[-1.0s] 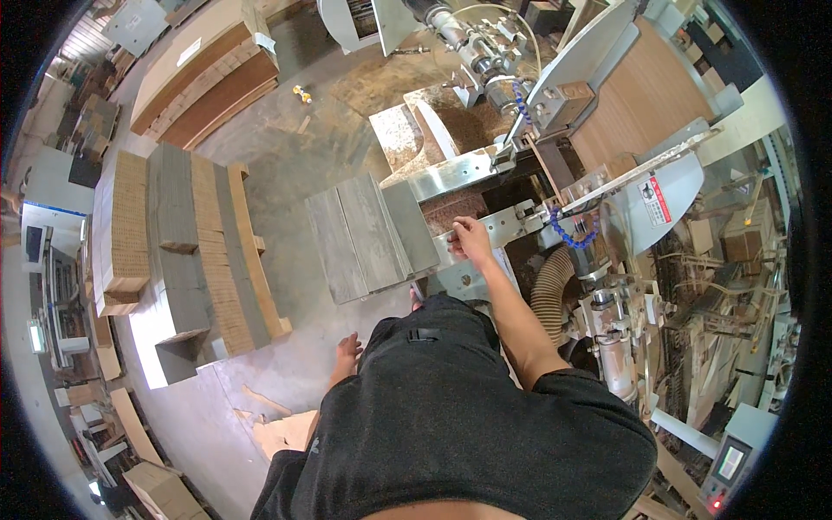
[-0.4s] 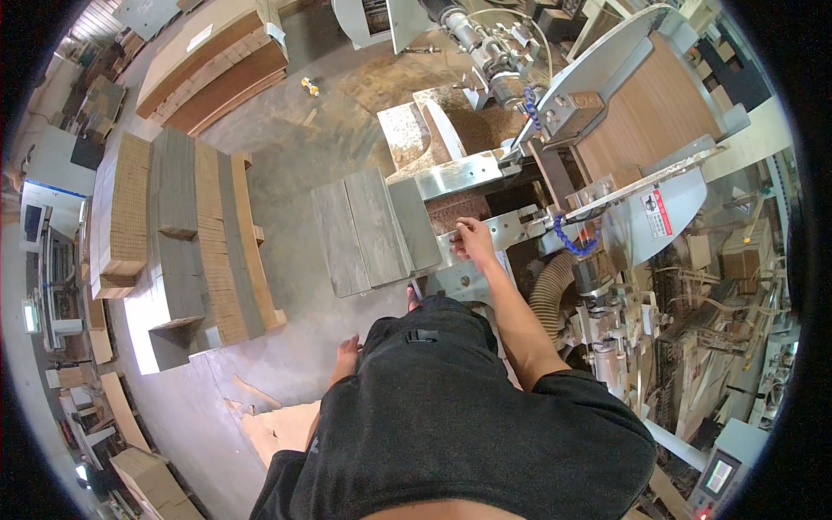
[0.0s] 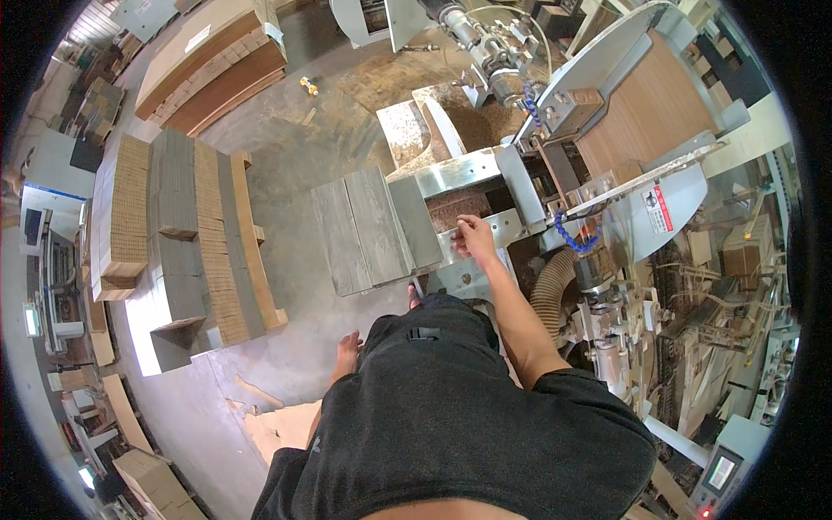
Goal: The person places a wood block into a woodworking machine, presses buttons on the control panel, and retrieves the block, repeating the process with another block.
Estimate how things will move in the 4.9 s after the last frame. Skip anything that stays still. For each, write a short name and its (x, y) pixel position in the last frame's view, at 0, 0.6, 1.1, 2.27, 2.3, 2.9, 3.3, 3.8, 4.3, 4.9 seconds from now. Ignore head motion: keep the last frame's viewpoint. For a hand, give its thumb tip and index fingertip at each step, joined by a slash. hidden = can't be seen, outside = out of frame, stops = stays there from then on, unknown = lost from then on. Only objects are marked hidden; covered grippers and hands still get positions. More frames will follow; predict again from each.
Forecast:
grey wood plank: (520, 185) (515, 181) (445, 210) (417, 222) (417, 222) (417, 222) (417, 222) (417, 222) hidden hidden
grey wood plank: hidden hidden hidden hidden hidden hidden (519, 184) (487, 193) (434, 216) hidden
left hand: (358, 333)/(356, 334) (356, 331)/(358, 334) (371, 352)/(367, 347) (357, 341)/(357, 342) (358, 341)/(356, 341) (366, 340)/(362, 329) (357, 336)/(360, 343) (377, 354)/(372, 350) (325, 255)/(340, 248) (340, 237)/(371, 223)
right hand: (460, 223)/(457, 220) (517, 182)/(531, 173) (458, 207)/(453, 201) (448, 229)/(446, 231) (449, 228)/(446, 230) (449, 230)/(448, 230) (498, 192)/(507, 181) (497, 192)/(497, 192) (433, 215)/(432, 204) (431, 205)/(421, 205)

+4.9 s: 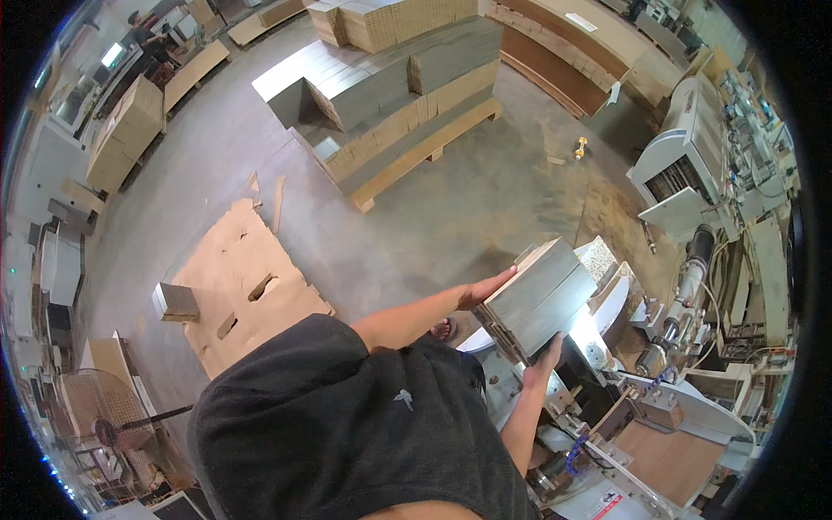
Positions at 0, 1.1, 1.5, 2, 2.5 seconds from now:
left hand: (515, 267)/(529, 286) (494, 277)/(504, 296) (496, 279)/(508, 300) (463, 291)/(482, 307) (470, 269)/(498, 298)
right hand: (562, 334)/(554, 322) (549, 338)/(546, 328) (549, 343)/(544, 332) (558, 348)/(545, 339) (591, 384)/(603, 390)

